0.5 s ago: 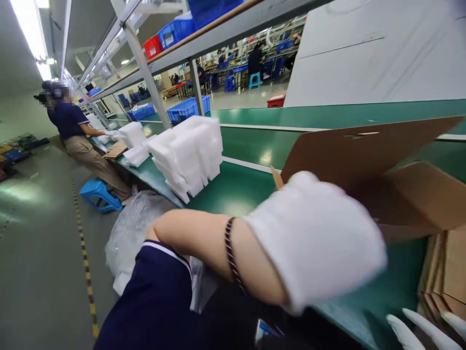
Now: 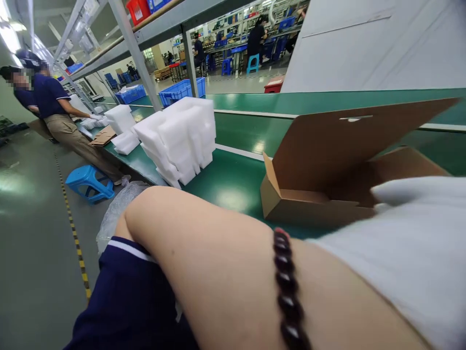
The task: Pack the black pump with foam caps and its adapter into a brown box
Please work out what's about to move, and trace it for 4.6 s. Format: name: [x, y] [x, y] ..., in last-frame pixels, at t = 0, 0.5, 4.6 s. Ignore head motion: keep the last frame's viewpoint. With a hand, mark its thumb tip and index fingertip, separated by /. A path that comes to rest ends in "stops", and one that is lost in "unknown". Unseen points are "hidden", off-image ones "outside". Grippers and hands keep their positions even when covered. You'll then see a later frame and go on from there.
open brown cardboard box: [349, 180] [367, 169] [328, 168]

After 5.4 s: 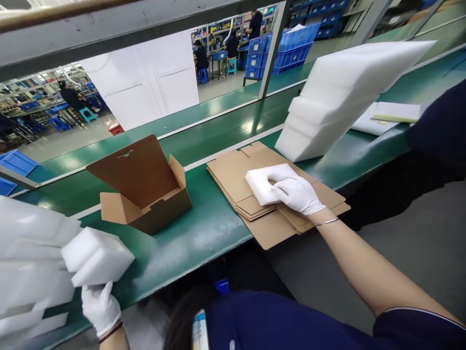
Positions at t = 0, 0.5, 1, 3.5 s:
white foam cap with slot: [269, 183] [261, 171] stops
left hand: [110, 277]/[98, 275] [110, 277]/[106, 280] [110, 275]/[105, 280] [111, 280]/[109, 280]
right hand: [272, 186]/[276, 192] [261, 172]/[261, 177] [262, 173]/[266, 179] [261, 169]/[267, 175]

